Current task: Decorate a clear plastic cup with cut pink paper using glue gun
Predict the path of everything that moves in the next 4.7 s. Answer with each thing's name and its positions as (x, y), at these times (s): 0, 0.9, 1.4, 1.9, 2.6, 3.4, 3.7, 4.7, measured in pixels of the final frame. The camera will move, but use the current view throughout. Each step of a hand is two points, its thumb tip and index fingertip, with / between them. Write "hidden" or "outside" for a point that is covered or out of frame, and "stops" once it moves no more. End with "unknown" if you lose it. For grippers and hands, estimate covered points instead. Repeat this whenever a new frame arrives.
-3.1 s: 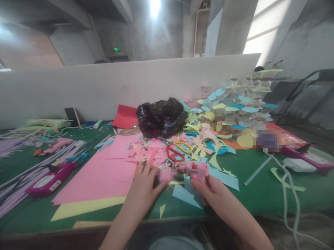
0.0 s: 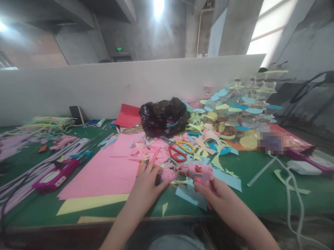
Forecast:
pink glue gun: (200, 172) (199, 171) (200, 169) (195, 169) (197, 169) (247, 161) (243, 162) (242, 165)
left hand: (169, 179)/(165, 176) (169, 178)/(165, 175) (168, 179)/(165, 175) (169, 178)/(165, 175) (168, 179)/(164, 175) (166, 178)/(164, 175) (154, 171)/(156, 168) (146, 151)/(149, 149)
right hand: (194, 182)/(203, 195) (194, 181)/(203, 192) (193, 177)/(200, 189) (190, 177)/(198, 188) (192, 178)/(200, 189) (241, 165)/(244, 164) (243, 168)/(246, 164) (245, 173)/(251, 168)

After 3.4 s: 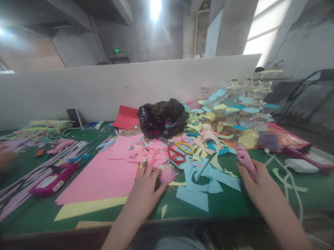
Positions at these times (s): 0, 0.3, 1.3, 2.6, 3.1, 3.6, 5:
pink glue gun: (246, 160) (241, 161) (240, 165) (248, 171) stops
left hand: (165, 180)/(164, 177) (153, 173)/(155, 170) (145, 153)/(147, 151) (157, 122)/(156, 124) (155, 122)/(155, 122) (155, 122)/(153, 123) (154, 161)/(165, 157)
right hand: (239, 165)/(243, 164) (241, 167)/(245, 164) (244, 172)/(250, 168) (216, 175)/(214, 167) (211, 177)/(206, 169) (210, 176)/(205, 170) (177, 157)/(171, 147)

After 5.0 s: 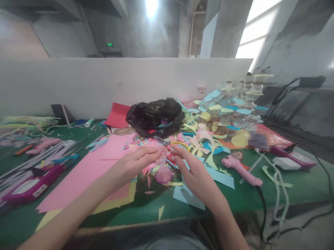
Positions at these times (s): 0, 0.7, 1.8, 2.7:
clear plastic cup: (161, 156) (164, 163) stops
left hand: (151, 161)/(162, 157) (161, 163)/(166, 162) unknown
right hand: (175, 157)/(169, 147) (171, 158)/(166, 157) (169, 162)/(167, 162) (172, 162)/(167, 163)

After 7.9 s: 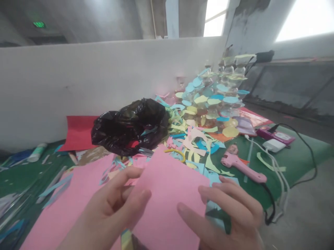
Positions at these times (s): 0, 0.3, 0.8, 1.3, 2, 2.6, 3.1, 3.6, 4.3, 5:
pink paper square: (168, 200) (164, 187) (160, 193) (161, 194) (167, 199) (168, 180) (182, 179) (184, 184) (180, 179) (159, 220)
left hand: (149, 184)/(150, 174) (149, 190)/(151, 189) (144, 210)/(151, 196) (152, 206)/(145, 221) (160, 209)/(144, 232) (148, 198)/(129, 230) (167, 209)/(153, 239) (175, 219)/(155, 244) (168, 208)/(152, 237) (156, 185)/(149, 197)
right hand: (195, 203)/(179, 210) (187, 192)/(179, 200) (174, 185)/(170, 188) (169, 185)/(162, 175) (179, 182)/(185, 204) (187, 178)/(183, 172) (141, 242)/(143, 235) (152, 232)/outside (209, 166)/(219, 192) (190, 176)/(202, 202)

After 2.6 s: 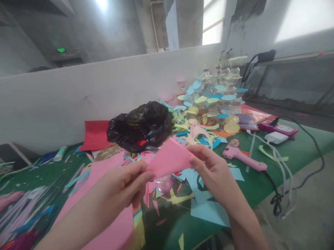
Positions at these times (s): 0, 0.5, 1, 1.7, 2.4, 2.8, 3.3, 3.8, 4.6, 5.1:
pink paper square: (170, 159) (181, 155) (182, 157) (180, 157) (164, 187) (167, 173) (168, 158) (168, 161) (176, 168) (176, 169)
left hand: (154, 171)/(141, 195) (169, 174)/(159, 200) (174, 177)/(161, 202) (170, 175)/(158, 198) (161, 161)/(156, 174) (157, 156)/(154, 165) (160, 160)/(158, 166) (166, 172)/(166, 179) (168, 177)/(164, 194) (169, 178)/(159, 195)
right hand: (186, 157)/(183, 155) (150, 192)/(151, 195) (158, 185)/(160, 213) (203, 146)/(215, 171) (188, 154)/(199, 177) (174, 174)/(160, 167) (173, 172)/(164, 175) (174, 162)/(168, 171) (178, 156)/(181, 174) (179, 154)/(180, 172)

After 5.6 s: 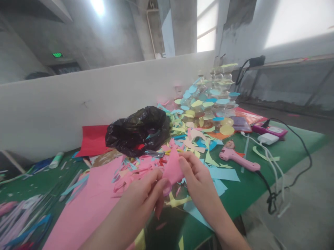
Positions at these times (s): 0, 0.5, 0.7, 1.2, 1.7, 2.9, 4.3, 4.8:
pink paper square: (173, 167) (170, 162) (170, 164) (178, 172) (181, 173) (168, 158) (142, 144) (130, 138)
scissors with red and yellow handles: (160, 155) (160, 155) (160, 155) (160, 155) (160, 155) (160, 155) (166, 157) (170, 151)
left hand: (168, 176)/(159, 196) (165, 176)/(157, 198) (165, 176)/(156, 197) (171, 185)/(165, 209) (175, 183)/(174, 204) (166, 165)/(160, 179) (145, 149)/(140, 152) (135, 143)/(129, 148)
right hand: (179, 157)/(177, 164) (172, 169)/(175, 185) (178, 165)/(178, 191) (162, 206)/(164, 205) (171, 180)/(182, 209) (233, 155)/(231, 151) (170, 161)/(174, 155) (164, 154)/(176, 152)

